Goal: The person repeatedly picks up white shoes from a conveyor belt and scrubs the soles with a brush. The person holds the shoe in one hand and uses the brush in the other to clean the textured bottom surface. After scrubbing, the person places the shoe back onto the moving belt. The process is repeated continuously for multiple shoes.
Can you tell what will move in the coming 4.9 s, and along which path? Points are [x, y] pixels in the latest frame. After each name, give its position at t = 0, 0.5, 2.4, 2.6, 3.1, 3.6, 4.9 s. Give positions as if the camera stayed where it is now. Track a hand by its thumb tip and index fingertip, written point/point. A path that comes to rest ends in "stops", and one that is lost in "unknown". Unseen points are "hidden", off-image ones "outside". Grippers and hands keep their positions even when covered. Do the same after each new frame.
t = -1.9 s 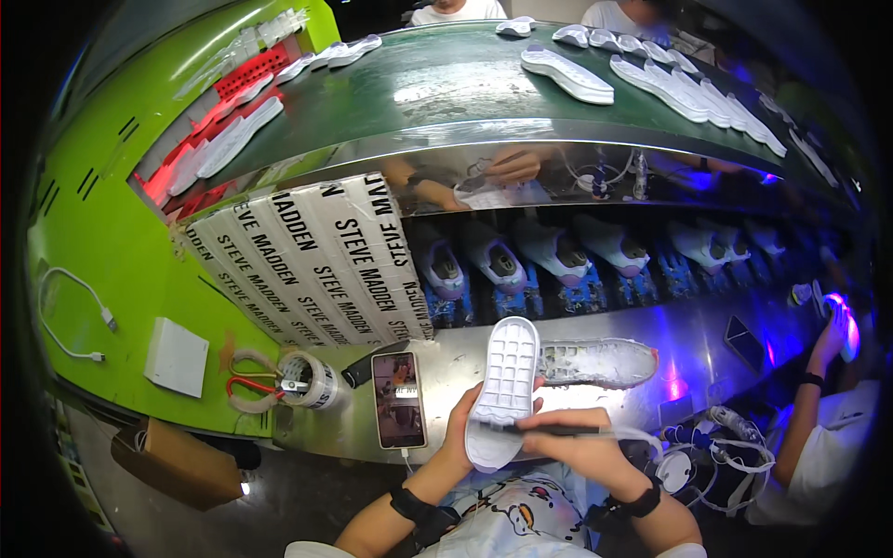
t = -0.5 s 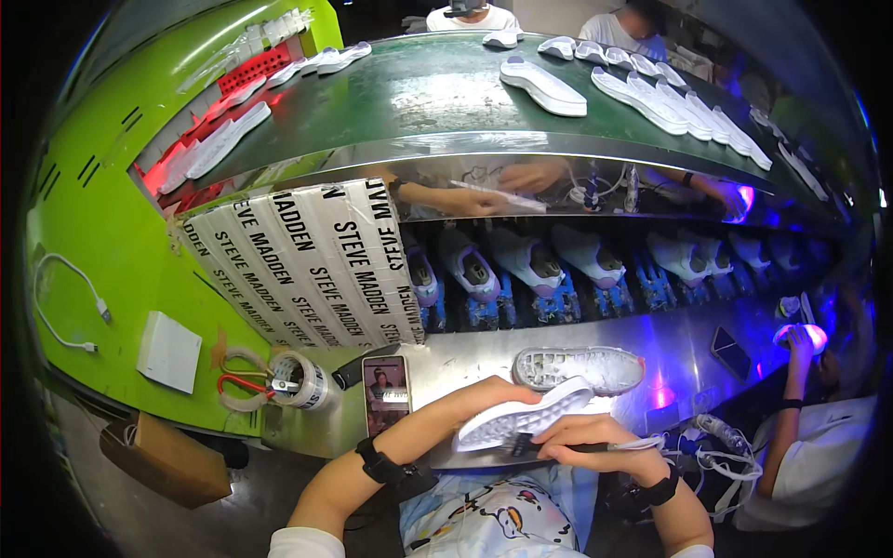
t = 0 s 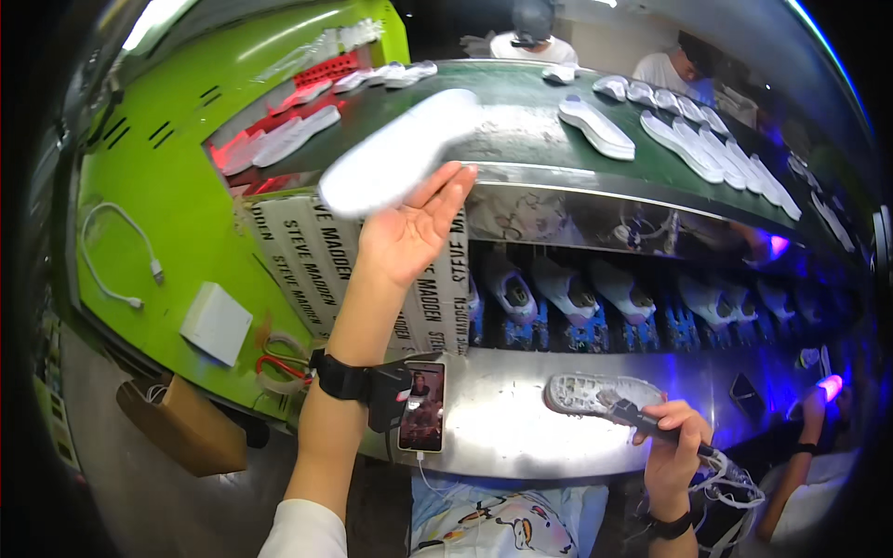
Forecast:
black brush with hose: [653, 424] [669, 415] [579, 483] [616, 435] [582, 434] [580, 470] [710, 421]
white shoe sole: [399, 153] [354, 110] stops
white shoe sole: [596, 128] [593, 125] [543, 457] [577, 411] [551, 397] [585, 403] [391, 106]
left hand: [435, 179]/[482, 171] [639, 152]/[633, 136] [571, 430]/[574, 452] [540, 377]/[586, 394] [530, 387]/[567, 383] [570, 383]/[596, 402] [661, 126]/[632, 130]
right hand: [693, 420]/[659, 430] [670, 425]/[676, 406] [588, 488]/[577, 483] [622, 450]/[620, 430] [575, 444]/[571, 431] [579, 480]/[574, 473] [699, 435]/[709, 413]

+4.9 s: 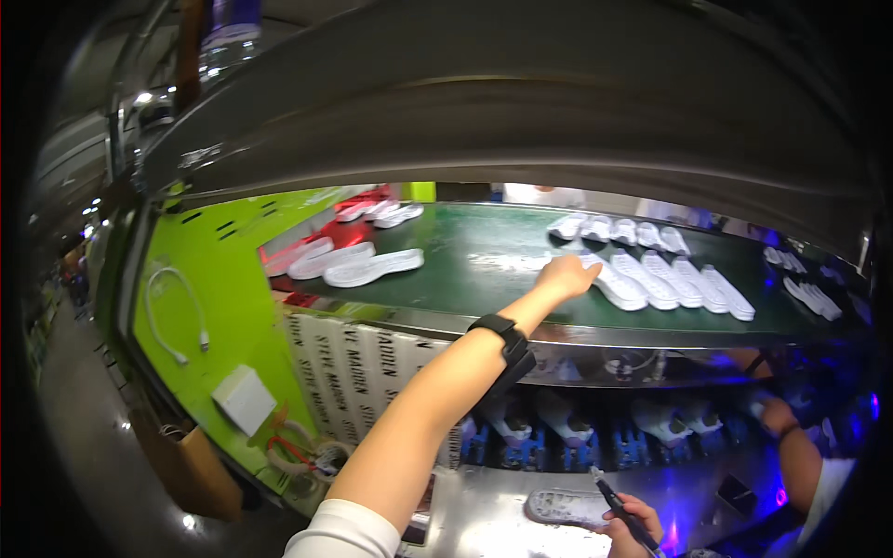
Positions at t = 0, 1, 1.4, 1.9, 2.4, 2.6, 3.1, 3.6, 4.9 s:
black brush with hose: [624, 513] [544, 533] [508, 555] outside [520, 549] outside [541, 552] [612, 552] outside
white shoe sole: [614, 282] [508, 508] [519, 496] [512, 542] [517, 500] [518, 495] [555, 517] [553, 524] [420, 273]
white shoe sole: [645, 280] [645, 280] [645, 280] [645, 280] [645, 280] [645, 280] [645, 280] [645, 280] [517, 489]
left hand: [593, 273]/[573, 278] [477, 506]/[504, 504] [493, 493]/[522, 500] [526, 505]/[536, 535] [498, 499]/[535, 494] [499, 490]/[539, 491] [542, 504]/[555, 518] [564, 514]/[567, 520] [491, 483]/[524, 485]
right hand: [613, 525]/[622, 507] [517, 535]/[517, 522] outside/[499, 550] outside [519, 544]/[518, 532] [519, 554]/[509, 552] outside/[536, 554] [610, 549]/[602, 549] outside/[583, 551]

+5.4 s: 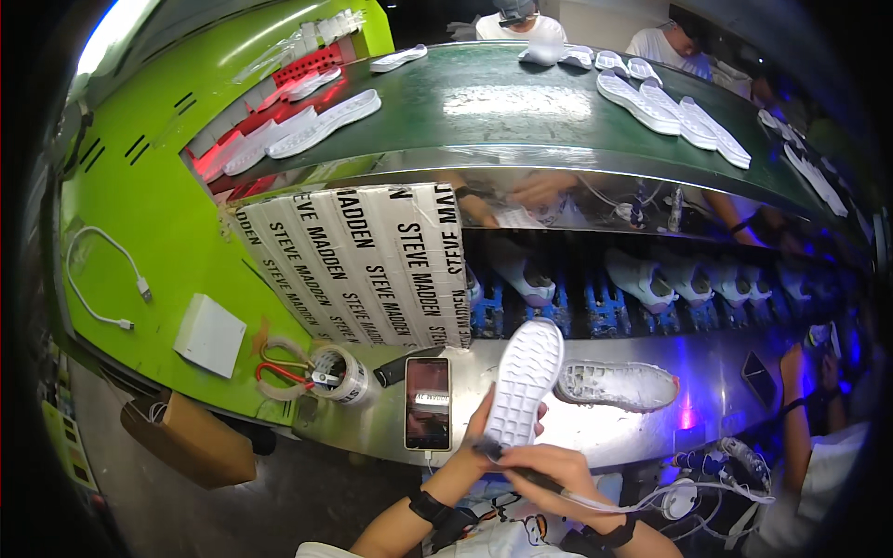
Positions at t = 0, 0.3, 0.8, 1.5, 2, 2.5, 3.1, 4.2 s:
black brush with hose: [523, 469] [564, 464] [597, 442] [572, 448] [575, 464] [658, 437] [694, 406] [568, 462]
white shoe sole: [520, 389] [554, 410] [551, 418] [530, 385] [582, 422] [571, 410] [314, 117] [314, 117]
white shoe sole: [638, 105] [638, 105] [638, 105] [638, 105] [638, 105] [638, 105] [619, 82] [554, 402]
left hand: [491, 386]/[530, 384] [527, 387]/[551, 396] [524, 392]/[558, 401] [510, 375]/[558, 375] [556, 408]/[580, 403] [576, 392]/[586, 398] [636, 84]/[609, 94] [517, 392]/[560, 391]
right hand: [523, 468]/[518, 452] [538, 475]/[523, 459] [585, 461]/[579, 443] [550, 450]/[537, 450] [569, 474]/[562, 473] [654, 435]/[636, 439] [688, 425]/[698, 399] [566, 467]/[563, 450]

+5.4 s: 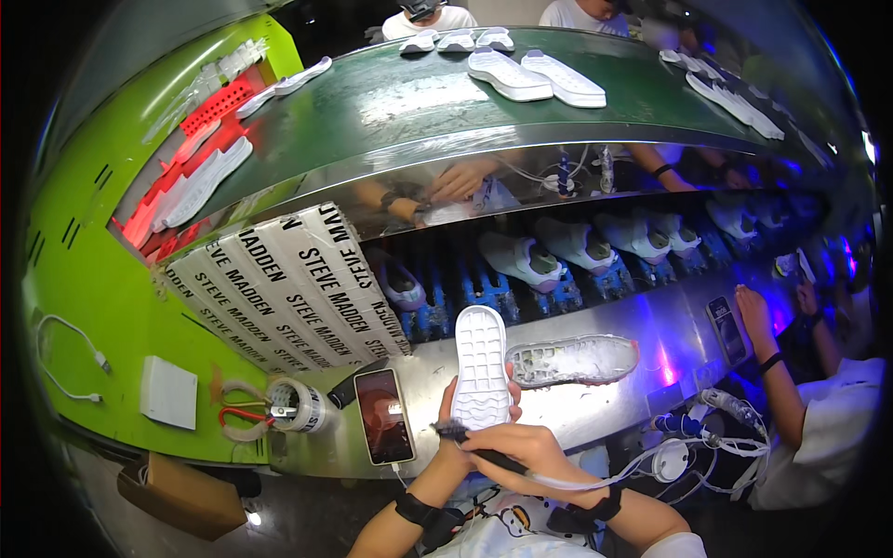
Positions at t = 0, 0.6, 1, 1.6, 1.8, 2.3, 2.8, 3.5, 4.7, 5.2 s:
black brush with hose: [488, 451] [523, 437] [566, 449] [657, 388] [629, 359] [655, 371] [501, 454] [529, 470] [561, 433] [577, 460]
white shoe sole: [480, 371] [510, 377] [525, 405] [310, 186] [205, 164] stops
white shoe sole: [509, 75] [509, 75] [509, 75] [509, 75] [509, 75] [496, 92] [495, 399] [528, 425] [500, 368] [552, 403]
left hand: [455, 379]/[496, 358] [478, 368]/[522, 375] [518, 386]/[534, 394] [340, 200]/[398, 190] [407, 102]/[431, 106] [463, 116]/[456, 109] [460, 400]/[491, 390] [526, 395]/[538, 406] [473, 361]/[527, 358] [532, 401]/[555, 381]
right hand: [491, 444]/[483, 426] [516, 445]/[508, 447] [552, 454]/[545, 449] [678, 389]/[648, 389] [635, 373]/[634, 353] [649, 388]/[649, 366] [508, 455]/[501, 440] [530, 476]/[510, 467] [534, 436]/[522, 445] [560, 467]/[554, 460]

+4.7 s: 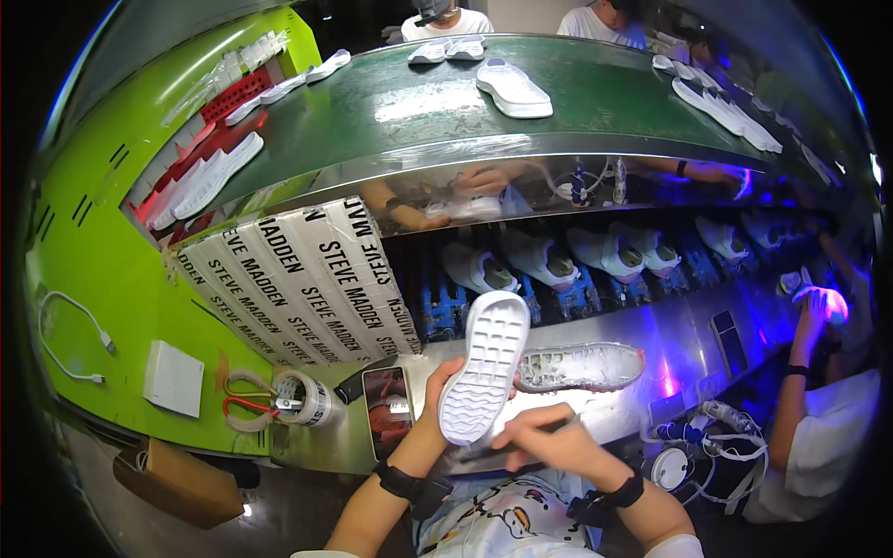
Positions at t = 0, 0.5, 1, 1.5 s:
black brush with hose: [537, 427] [551, 452] [578, 415] [649, 387]
white shoe sole: [484, 367] [530, 399] [499, 330] [253, 148]
left hand: [459, 359]/[509, 358] [511, 396]/[533, 379] [479, 303]/[531, 307] [479, 82]/[450, 81]
right hand: [512, 428]/[501, 437] [535, 458]/[530, 451] [626, 407]/[608, 421] [635, 402]/[643, 375]

